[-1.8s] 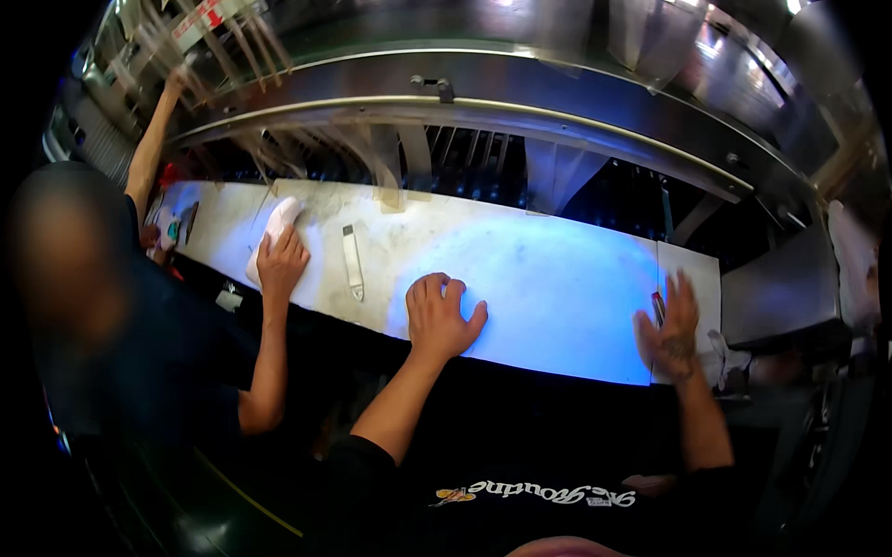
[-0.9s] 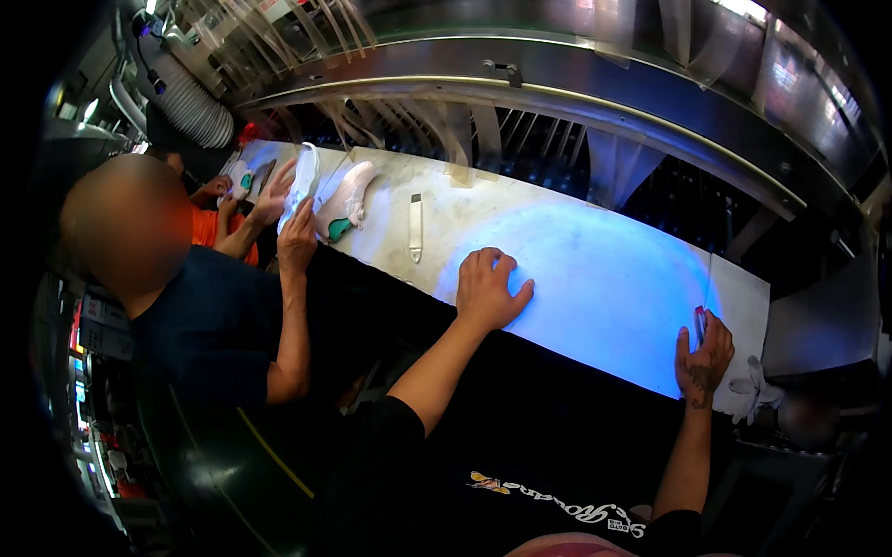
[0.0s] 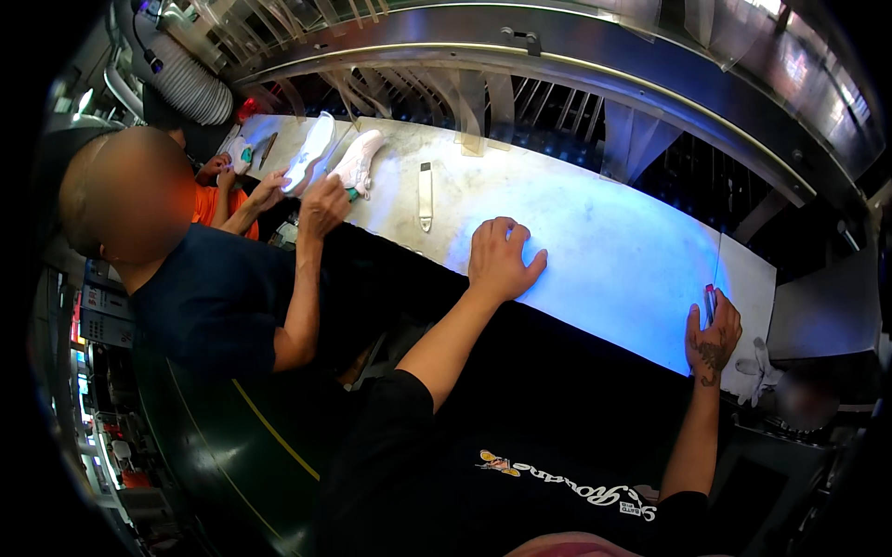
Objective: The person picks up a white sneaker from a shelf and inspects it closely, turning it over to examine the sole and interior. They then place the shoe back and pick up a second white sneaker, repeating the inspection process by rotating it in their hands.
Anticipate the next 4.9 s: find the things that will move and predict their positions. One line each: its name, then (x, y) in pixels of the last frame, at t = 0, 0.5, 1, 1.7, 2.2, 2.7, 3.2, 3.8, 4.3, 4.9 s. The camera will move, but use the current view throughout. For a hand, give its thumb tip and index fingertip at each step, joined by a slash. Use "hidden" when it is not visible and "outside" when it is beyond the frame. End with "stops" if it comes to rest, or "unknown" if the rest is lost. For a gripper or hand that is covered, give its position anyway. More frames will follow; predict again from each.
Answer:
pink and white high-top sneaker: (807, 399) (807, 399) (807, 399) (807, 399) (807, 399) (806, 411) (800, 419) (717, 322) (711, 314) (654, 279)
left hand: (539, 253)/(525, 238) (536, 254)/(522, 239) (531, 253)/(516, 240) (513, 245)/(501, 233) (518, 244)/(505, 231) (521, 246)/(510, 235) (517, 242)/(506, 231) (517, 245)/(506, 234) (524, 249)/(514, 234) (607, 334)/(622, 291)
right hand: (699, 310)/(719, 290) (696, 308)/(717, 289) (699, 308)/(712, 292) (696, 314)/(708, 301) (729, 341)/(746, 334) (796, 405)/(802, 417) (788, 419)/(780, 422) (695, 360)/(686, 357) (690, 349)/(700, 339) (624, 344)/(669, 292)

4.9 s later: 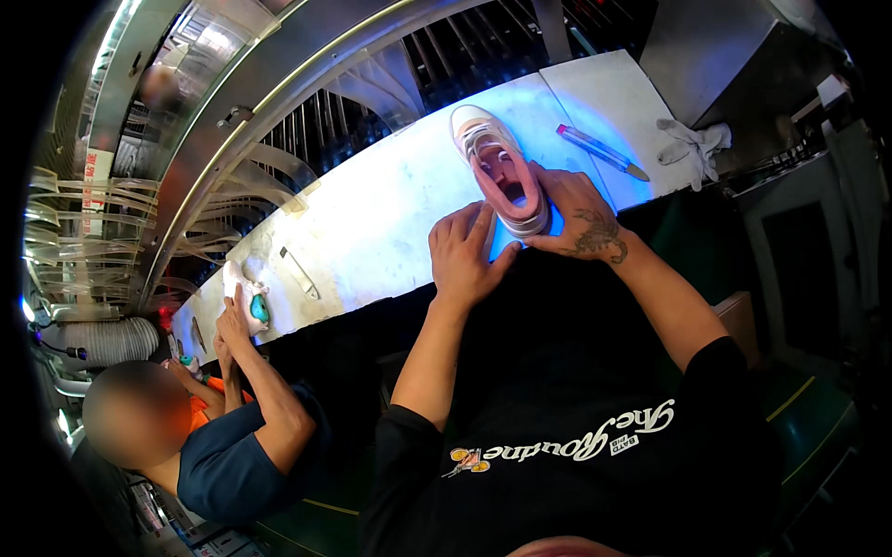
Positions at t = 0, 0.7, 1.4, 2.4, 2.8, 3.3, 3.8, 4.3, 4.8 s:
pink and white high-top sneaker: (499, 170) (480, 169) (447, 181) (462, 194) (460, 204) (460, 208) (464, 203) (465, 203) (483, 217)
left hand: (512, 245)/(488, 203) (504, 244)/(480, 206) (474, 238)/(442, 206) (434, 230)/(414, 202) (436, 235)/(411, 209) (436, 231)/(402, 216) (437, 233)/(398, 214) (432, 238)/(399, 215) (467, 251)/(415, 209)
right hand: (530, 242)/(527, 165) (510, 236)/(519, 168) (506, 246)/(491, 191) (546, 181)/(544, 152) (518, 232)/(531, 168) (517, 248)/(527, 183) (512, 248)/(526, 171) (518, 243)/(530, 168) (555, 190)/(560, 143)

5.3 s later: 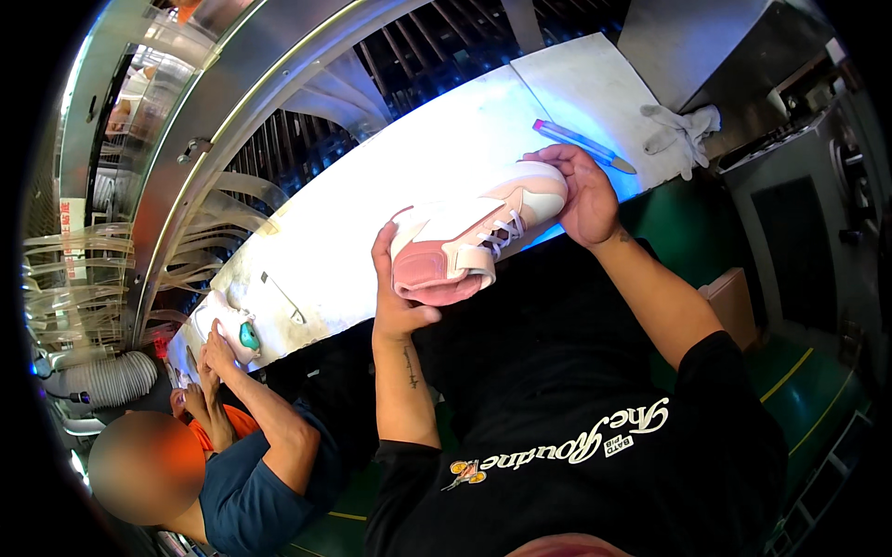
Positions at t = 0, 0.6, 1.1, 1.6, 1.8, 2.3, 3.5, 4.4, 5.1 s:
pink and white high-top sneaker: (471, 230) (456, 245) (515, 267) (496, 268) (482, 275) (466, 295) (486, 289) (489, 284) (495, 282)
left hand: (440, 319)/(387, 219) (369, 292)/(374, 218) (512, 335)/(484, 303) (526, 326)/(504, 289) (461, 305)/(440, 294) (425, 303)/(404, 285) (463, 318)/(432, 294) (489, 313)/(443, 258) (487, 314)/(437, 256)
right hand: (577, 167)/(541, 152) (518, 234)/(532, 156) (511, 208)/(512, 205) (517, 294)/(493, 229) (511, 300)/(486, 240) (513, 313)/(476, 267) (536, 296)/(494, 257) (532, 296)/(495, 258) (532, 304)/(511, 246)

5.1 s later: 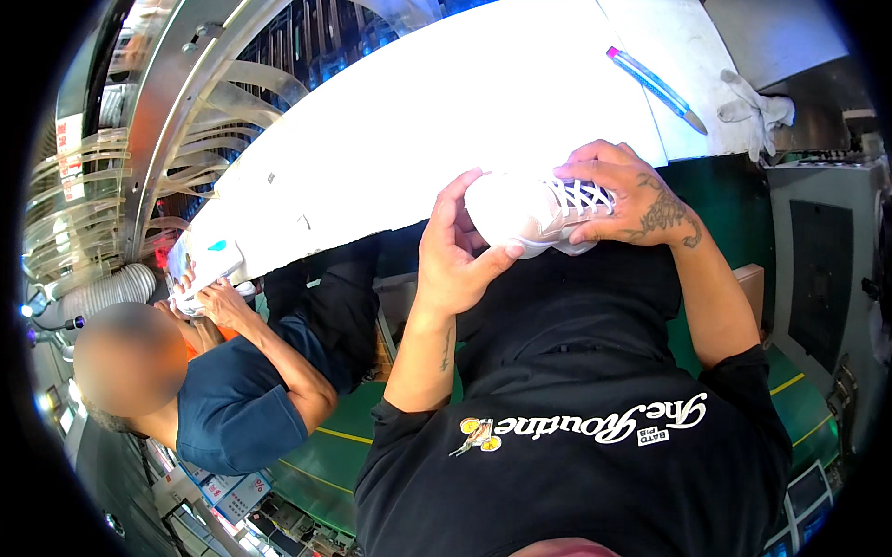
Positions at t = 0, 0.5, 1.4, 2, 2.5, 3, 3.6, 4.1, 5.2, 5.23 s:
pink and white high-top sneaker: (537, 212) (537, 211) (558, 240) (545, 216) (549, 221) (541, 224) (538, 229) (460, 160) (513, 169) (514, 168)
left hand: (525, 246)/(475, 170) (526, 251)/(479, 171) (565, 306)/(532, 216) (564, 299)/(507, 247) (577, 292)/(525, 264) (571, 290)/(510, 271) (558, 296)/(494, 283) (407, 189)/(413, 146) (524, 259)/(469, 171) (524, 258)/(469, 171)
right hand: (572, 244)/(559, 174) (571, 246)/(559, 177) (581, 252)/(562, 194) (593, 197)/(556, 165) (601, 210)/(558, 179) (598, 213)/(555, 182) (590, 222)/(552, 192) (545, 236)/(550, 153) (568, 222)/(566, 206) (565, 222)/(563, 205)

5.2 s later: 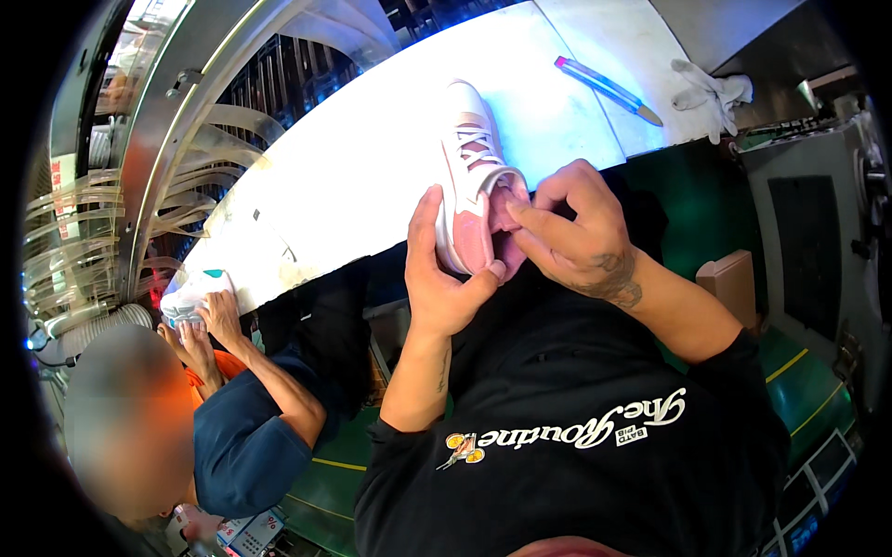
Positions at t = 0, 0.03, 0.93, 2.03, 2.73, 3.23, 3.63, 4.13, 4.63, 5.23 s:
pink and white high-top sneaker: (474, 184) (474, 183) (449, 172) (468, 173) (466, 175) (466, 177) (464, 181) (453, 178) (465, 168) (490, 179)
left hand: (495, 269)/(435, 191) (494, 268)/(435, 191) (452, 255)/(427, 190) (496, 267)/(435, 191) (496, 265)/(443, 189) (493, 278)/(431, 194) (468, 293)/(422, 203) (453, 291)/(414, 206) (486, 287)/(432, 197) (513, 286)/(454, 200)
right hand: (530, 227)/(523, 212) (527, 228)/(520, 212) (461, 249)/(470, 233) (507, 218)/(510, 203) (495, 226)/(504, 209) (495, 261)/(505, 237) (476, 277)/(471, 244) (447, 277)/(417, 243) (475, 238)/(465, 172) (508, 235)/(524, 220)

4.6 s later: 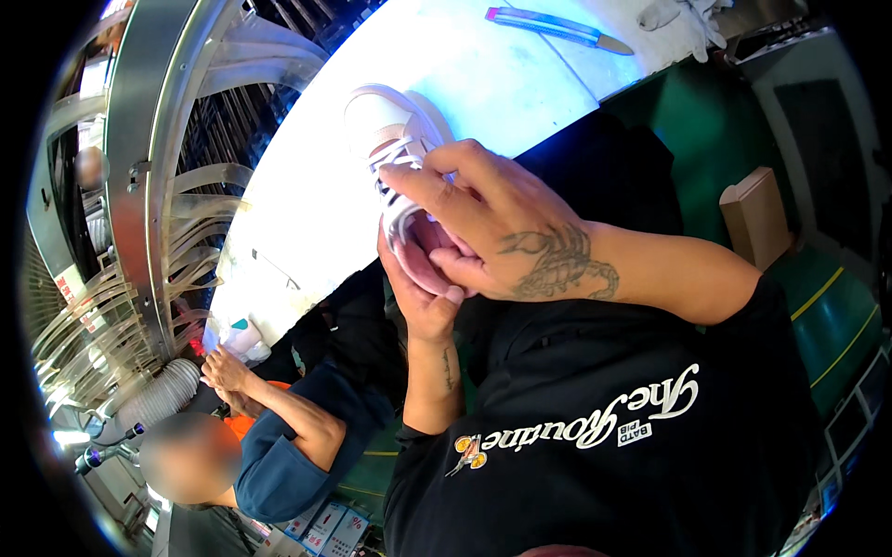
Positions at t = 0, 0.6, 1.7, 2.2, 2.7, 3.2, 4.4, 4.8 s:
pink and white high-top sneaker: (404, 174) (441, 172) (444, 169) (446, 162) (412, 178) (414, 178) (440, 149) (447, 144)
left hand: (461, 294)/(393, 205) (501, 275)/(414, 203) (509, 267)/(409, 198) (498, 255)/(400, 185) (414, 252)/(417, 191) (409, 251)/(421, 180) (488, 262)/(439, 197) (497, 260)/(443, 199)
right hand: (433, 248)/(387, 192) (474, 230)/(479, 215) (490, 220)/(484, 184) (497, 169)/(496, 138) (468, 179)/(477, 134) (467, 233)/(467, 166) (508, 262)/(497, 145) (513, 249)/(508, 148)

